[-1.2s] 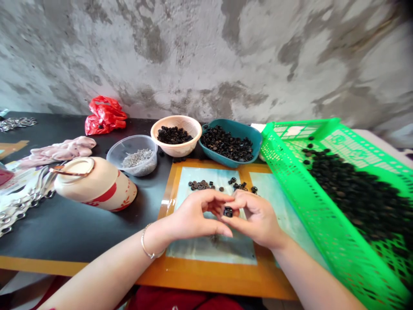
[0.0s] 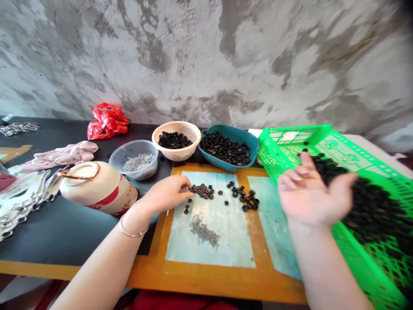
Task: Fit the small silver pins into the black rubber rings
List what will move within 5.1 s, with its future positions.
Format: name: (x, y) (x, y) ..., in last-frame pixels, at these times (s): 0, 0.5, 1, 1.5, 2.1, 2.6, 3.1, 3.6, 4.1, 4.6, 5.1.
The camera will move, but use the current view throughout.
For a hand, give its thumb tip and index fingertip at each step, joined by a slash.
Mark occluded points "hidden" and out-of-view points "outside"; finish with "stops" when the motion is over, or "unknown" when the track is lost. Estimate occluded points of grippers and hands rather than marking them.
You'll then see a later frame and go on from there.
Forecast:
black rubber ring: hidden hidden hidden hidden hidden (234, 189) (233, 191) (220, 196) (224, 194) (223, 200) (224, 202)
small black insert: hidden hidden (206, 192) (212, 200) (213, 196) (214, 192) (215, 193) (217, 197) (217, 195) (219, 198) hidden
left hand: (192, 192)/(190, 190) (197, 199)/(198, 201) (208, 194)/(207, 190) (216, 205)/(215, 198) (213, 211)/(225, 203) (218, 198)/(215, 192) (219, 196)/(214, 190) (220, 199)/(219, 194) (221, 199)/(217, 192) (221, 201)/(218, 194) (222, 202)/(219, 197)
right hand: (349, 169)/(299, 160) (218, 208)/(216, 208) (207, 214)/(209, 218) (217, 201)/(219, 199) (218, 207)/(218, 198) (236, 189)/(236, 187) (233, 195)/(231, 192) (220, 199)/(218, 195) (223, 198)/(224, 190) (222, 204)/(223, 198) (223, 205)/(223, 199)

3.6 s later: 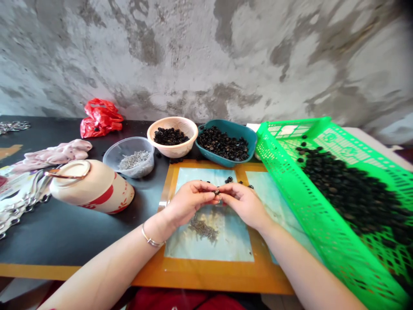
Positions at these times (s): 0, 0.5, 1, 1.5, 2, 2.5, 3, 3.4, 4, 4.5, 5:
black rubber ring: (218, 192) (222, 190) (221, 196) (222, 198) (222, 199) (218, 200) (218, 205) (218, 204) (223, 199) (226, 202) (222, 206)
left hand: (218, 196)/(217, 191) (219, 195)/(214, 188) (219, 198)/(216, 190) (220, 199)/(216, 194) (220, 201)/(217, 196) (218, 195)/(216, 196) (221, 196)/(217, 202) (221, 194)/(218, 203) (228, 208)/(223, 182) (227, 211)/(222, 212) (230, 221)/(227, 189)
right hand: (218, 196)/(216, 192) (221, 194)/(222, 186) (220, 201)/(221, 194) (220, 202)/(221, 195) (219, 204)/(220, 197) (217, 206)/(217, 196) (215, 209)/(218, 197) (217, 207)/(213, 194) (223, 202)/(220, 195) (223, 204)/(223, 199) (220, 207)/(218, 203)

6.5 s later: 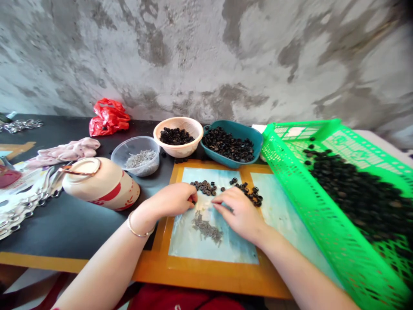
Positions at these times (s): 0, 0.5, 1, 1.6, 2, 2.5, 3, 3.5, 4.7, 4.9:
black rubber ring: hidden hidden hidden hidden hidden hidden hidden (246, 194) (229, 196) (228, 197)
small black insert: (192, 200) (195, 197) (194, 194) (214, 194) (219, 191) (221, 193) (221, 196) hidden (222, 193) (222, 195)
left hand: (191, 205)/(195, 205) (197, 202)/(200, 202) (199, 200)/(201, 198) (218, 195)/(220, 190) (220, 191)/(221, 190) (224, 196)/(223, 194) (226, 198)/(219, 195) (219, 192)/(216, 188) (226, 197)/(219, 192) (226, 198)/(220, 193)
right hand: (213, 205)/(210, 204) (204, 213)/(206, 216) (205, 210)/(205, 215) (223, 193)/(225, 194) (225, 191)/(227, 192) (224, 192)/(227, 193) (223, 196)/(225, 200) (247, 195)/(246, 193) (229, 199)/(229, 192) (227, 201)/(228, 195)

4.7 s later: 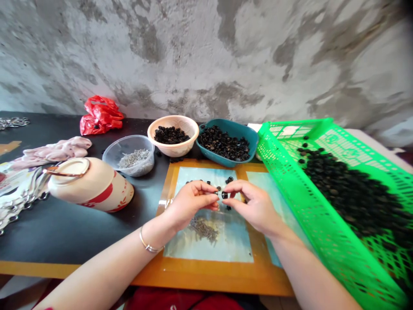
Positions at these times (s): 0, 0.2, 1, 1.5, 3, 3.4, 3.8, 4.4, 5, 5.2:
black rubber ring: (225, 195) (223, 196) (221, 198) (219, 204) (226, 214) (240, 196) hidden hidden hidden hidden
left hand: (221, 196)/(214, 191) (221, 198)/(216, 193) (222, 197)/(217, 198) (220, 196)/(214, 205) (234, 230)/(232, 211) (217, 204)/(215, 190) (189, 201)/(189, 197) (195, 197)/(196, 198) (209, 194)/(209, 190) (212, 196)/(210, 193)
right hand: (224, 199)/(224, 191) (223, 200)/(224, 194) (220, 201)/(219, 197) (218, 206)/(216, 193) (221, 221)/(232, 223) (246, 199)/(237, 189) (242, 181)/(238, 181) (202, 222)/(204, 223) (214, 213)/(213, 218) (215, 210)/(205, 213)

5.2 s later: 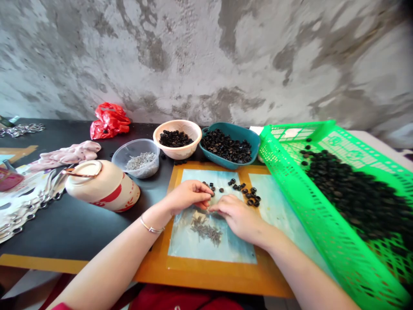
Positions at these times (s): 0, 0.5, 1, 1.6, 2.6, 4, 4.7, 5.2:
small black insert: (212, 195) (217, 202) (217, 199) (221, 202) hidden hidden hidden hidden
small silver pin: (208, 210) (221, 199) (219, 199) hidden hidden hidden hidden hidden
left hand: (215, 197)/(213, 194) (220, 205)/(216, 199) (224, 208)/(214, 198) (227, 208)/(218, 204) (224, 201)/(219, 195) (224, 200)/(221, 198) (222, 193)/(221, 199) (223, 195)/(219, 204)
right hand: (218, 211)/(208, 214) (222, 200)/(222, 197) (219, 201)/(221, 202) (221, 202)/(226, 202) (227, 206)/(225, 201) (227, 203)/(225, 197) (223, 205)/(221, 199) (221, 206)/(215, 193)

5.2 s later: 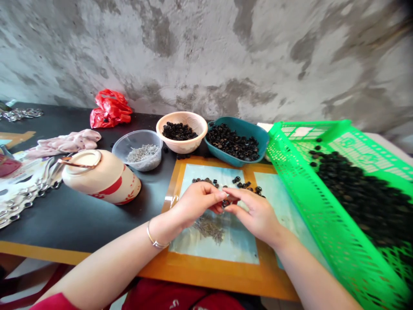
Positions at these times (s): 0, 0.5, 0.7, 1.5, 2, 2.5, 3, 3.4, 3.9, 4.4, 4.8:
black rubber ring: (226, 203) (226, 206) (225, 208) (225, 209) (239, 211) (235, 212) (233, 209) hidden hidden hidden hidden
small black insert: hidden hidden hidden hidden hidden hidden hidden hidden (196, 190) (215, 191) (222, 196)
left hand: (230, 193)/(224, 203) (232, 196)/(222, 205) (231, 196)/(220, 206) (232, 197)/(217, 211) (246, 247)/(241, 197) (248, 234)/(245, 210) (244, 233)/(240, 199) (201, 181)/(200, 183) (201, 196)/(198, 195) (215, 194)/(217, 192) (221, 200)/(226, 196)
right hand: (226, 205)/(221, 191) (227, 211)/(219, 197) (226, 212)/(220, 201) (222, 214)/(224, 210) (234, 217)/(237, 211) (230, 217)/(235, 218) (228, 215)/(225, 205) (406, 170)/(335, 157) (224, 215)/(225, 217) (228, 197)/(228, 200) (228, 197)/(226, 191)

